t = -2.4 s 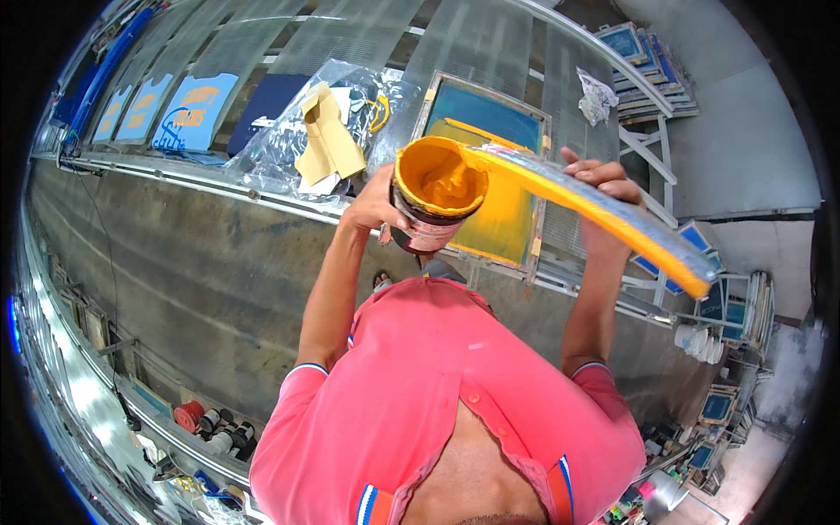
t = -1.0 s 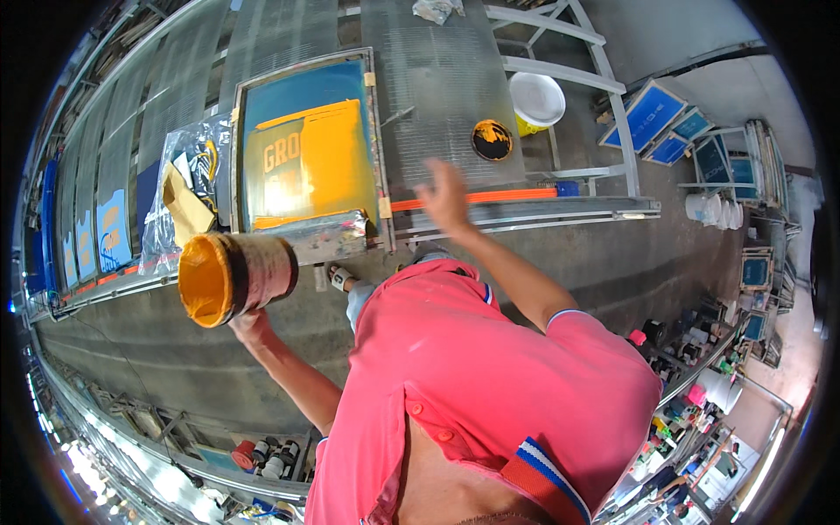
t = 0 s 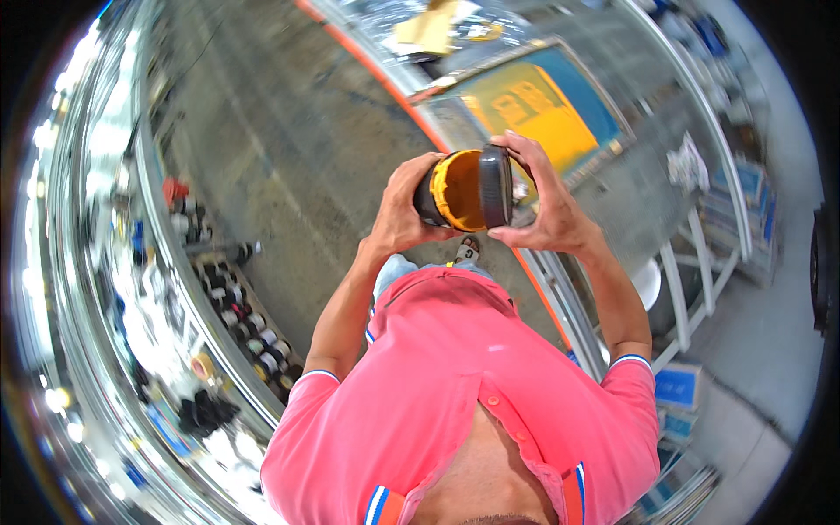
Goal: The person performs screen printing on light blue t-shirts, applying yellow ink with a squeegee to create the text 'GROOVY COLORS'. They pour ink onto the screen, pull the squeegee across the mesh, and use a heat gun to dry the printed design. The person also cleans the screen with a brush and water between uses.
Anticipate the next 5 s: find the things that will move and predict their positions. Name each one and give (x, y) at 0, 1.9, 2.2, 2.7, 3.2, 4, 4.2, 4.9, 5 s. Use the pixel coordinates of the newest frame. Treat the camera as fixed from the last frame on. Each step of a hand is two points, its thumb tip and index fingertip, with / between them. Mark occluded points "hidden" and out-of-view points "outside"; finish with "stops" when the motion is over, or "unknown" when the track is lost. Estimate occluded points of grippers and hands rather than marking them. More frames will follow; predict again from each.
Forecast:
black can of yellow ink: (453, 192) (263, 296) (278, 299) (235, 244) (191, 248) (213, 252) stops
round black can lid: (495, 186) (253, 307) (272, 308) (229, 248) (183, 255) (207, 259) stops
left hand: (454, 230)/(444, 161) (260, 293)/(263, 308) (279, 291)/(279, 307) (237, 236)/(232, 252) (193, 241)/(189, 255) (215, 246)/(217, 259) (215, 250)/(219, 263) (212, 253)/(202, 254) (212, 253)/(202, 255)
right hand: (501, 227)/(505, 139) (333, 178)/(338, 181) (319, 174)/(325, 175) (357, 164)/(362, 168) (322, 166)/(327, 169) (326, 174)/(332, 176) (318, 179)/(323, 181) (327, 179)/(332, 183) (327, 180)/(332, 183)

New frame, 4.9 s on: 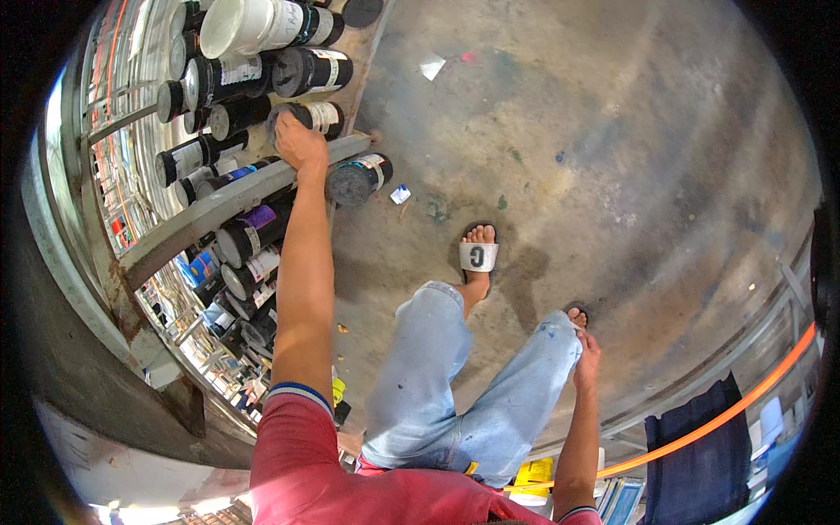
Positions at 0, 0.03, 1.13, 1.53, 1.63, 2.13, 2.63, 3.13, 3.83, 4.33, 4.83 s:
left hand: (308, 129)/(282, 115) (309, 130)/(283, 116) (464, 415)/(457, 395) (581, 509)/(585, 498) (591, 519)/(598, 509) (562, 521)/(570, 512) (560, 518)/(573, 503) outside unknown
right hand: (580, 333)/(575, 330) (579, 333)/(574, 330) (526, 457)/(525, 449) (522, 480)/(522, 473) (514, 481)/(512, 475) (510, 481)/(506, 475) (543, 479)/(544, 473) unknown

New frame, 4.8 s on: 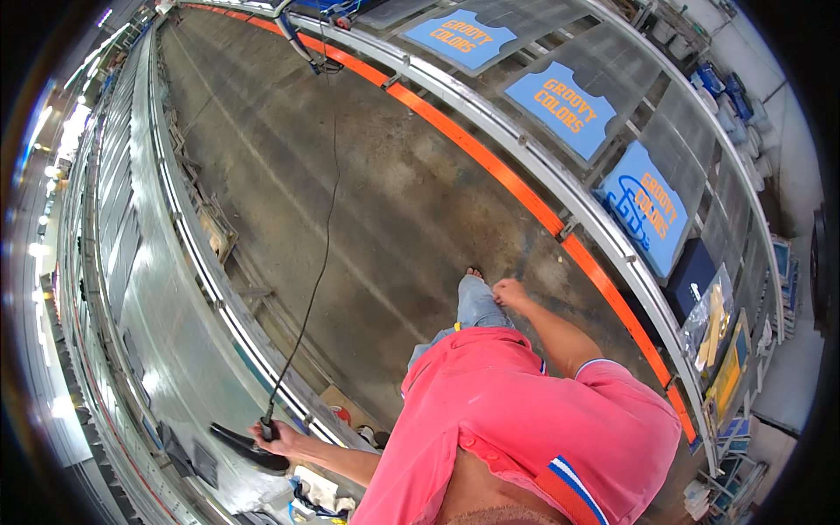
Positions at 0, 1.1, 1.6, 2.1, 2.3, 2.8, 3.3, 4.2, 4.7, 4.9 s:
ink-stained squeegee: (707, 407) (707, 407) (707, 407) (707, 407) (707, 407) (707, 407) (709, 410) (753, 470) (728, 509) (718, 518)
framed printing screen with yellow ink: (728, 370) (728, 370) (728, 370) (728, 370) (728, 370) (728, 370) (728, 370) (735, 483) outside outside
black corded heat gun: (253, 445) (392, 42) (384, 38) (407, 43) (407, 43) hidden hidden hidden hidden hidden
left hand: (254, 435)/(250, 431) (380, 74)/(381, 66) (380, 88)/(376, 68) (512, 304)/(525, 306) (595, 321)/(588, 321) (700, 387)/(692, 385) (700, 408)/(707, 402) (751, 473)/(753, 465) (727, 510)/(730, 506) (713, 520)/(716, 517)
right hand: (490, 291)/(491, 292) (487, 232)/(487, 236) (497, 226)/(495, 227) (535, 344)/(531, 342) (534, 391)/(530, 387) (553, 434)/(549, 430) (680, 456)/(676, 455) (712, 502)/(710, 496) outside outside

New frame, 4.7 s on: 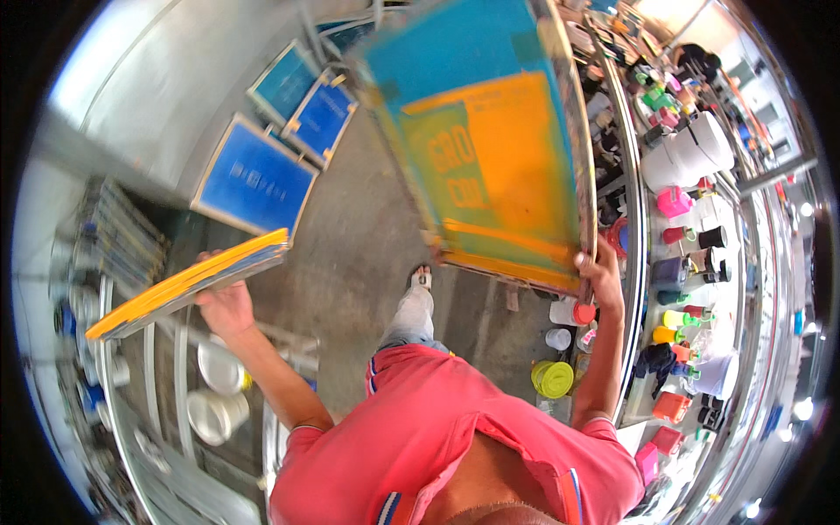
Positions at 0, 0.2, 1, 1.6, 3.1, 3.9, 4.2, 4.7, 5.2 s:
ink-stained squeegee: (192, 285) (311, 91) (397, 92) outside outside outside outside outside outside
framed printing screen with yellow ink: (479, 151) (537, 148) (543, 116) (544, 37) outside outside outside outside outside
left hand: (194, 301)/(190, 261) (325, 114)/(311, 105) (393, 106)/(382, 105) outside outside outside outside outside outside
right hand: (577, 252)/(574, 236) (559, 234)/(573, 241) (552, 126)/(565, 139) (544, 45)/(552, 54) outside outside outside outside outside

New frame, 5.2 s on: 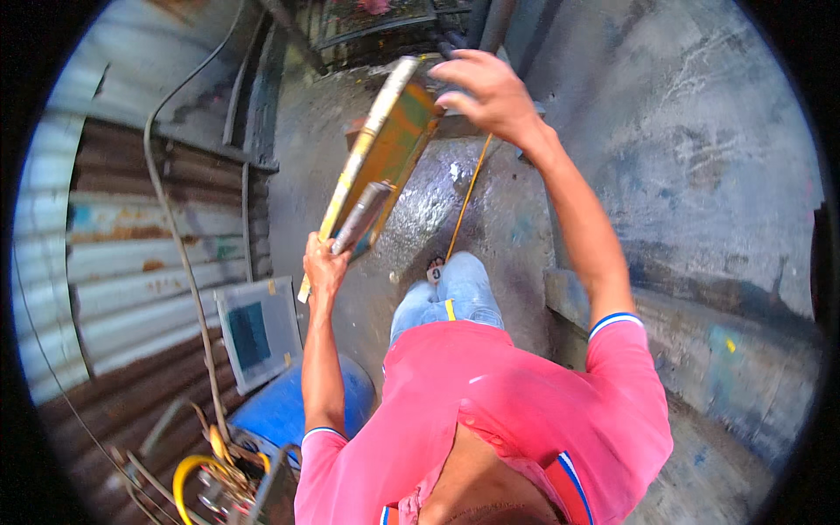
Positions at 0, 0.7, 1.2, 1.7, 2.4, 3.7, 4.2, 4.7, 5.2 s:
ink-stained squeegee: (361, 219) (333, 129) (333, 145) (358, 141) (356, 106) (362, 146) (214, 216) (268, 151) (335, 77)
framed printing screen with yellow ink: (381, 164) (376, 99) (379, 118) stops
spray wand with yellow hose: (487, 144) (511, 145) (502, 132) (422, 132) hidden hidden (408, 138) (432, 140) (375, 141)
left hand: (349, 249)/(336, 246) (328, 125)/(326, 135) (326, 142)/(332, 151) (345, 138)/(365, 141) (339, 107)/(361, 104) (339, 150)/(369, 147) (215, 216)/(219, 213) (266, 152)/(268, 158) (334, 78)/(333, 81)
right hand: (446, 96)/(441, 72) (501, 167)/(505, 167) (496, 160)/(497, 156) (421, 172)/(422, 160) (601, 495)/(596, 488) (395, 225)/(407, 212) (401, 146)/(407, 142) (425, 134)/(423, 136) (375, 122)/(380, 123)

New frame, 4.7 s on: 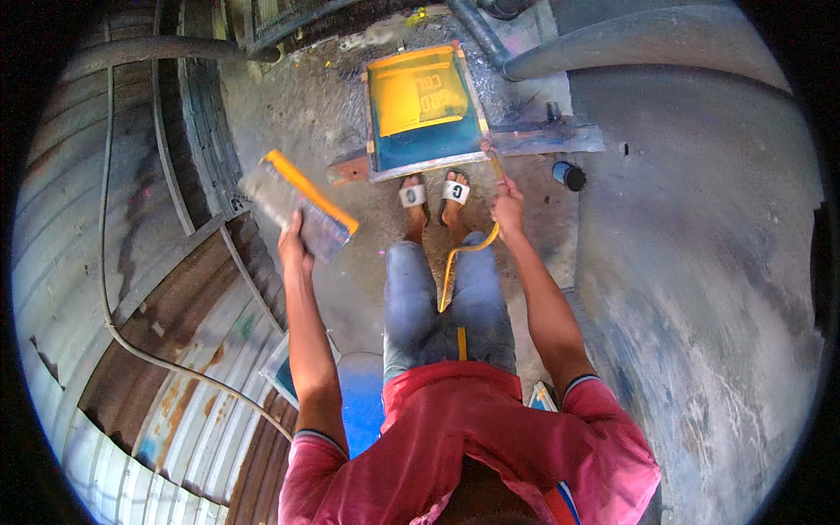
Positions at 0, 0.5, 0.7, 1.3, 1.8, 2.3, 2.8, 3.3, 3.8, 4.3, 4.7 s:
ink-stained squeegee: (299, 206) (363, 77) (365, 73) (372, 74) (366, 89) (353, 95) (350, 114) (314, 91) (317, 66) (319, 88) (332, 103)
spray wand with yellow hose: (496, 165) (443, 178) (446, 174) (456, 161) (426, 154) (424, 153) (417, 154) (415, 182) (404, 199) (427, 172) (369, 183)
left hand: (299, 213)/(300, 209) (362, 82)/(359, 82) (363, 76)/(357, 75) (365, 77)/(365, 78) (353, 95)/(360, 106) (335, 93)/(336, 107) (336, 106)/(334, 116) (296, 85)/(305, 93) (293, 59)/(301, 66) (300, 81)/(318, 89) (338, 96)/(358, 110)
right hand: (499, 181)/(493, 176) (461, 218)/(462, 205) (464, 209)/(463, 198) (473, 197)/(473, 187) (446, 188)/(445, 181) (446, 187)/(448, 179) (438, 184)/(441, 178) (437, 219)/(441, 205) (429, 240)/(430, 229) (448, 217)/(450, 206) (406, 219)/(407, 208)

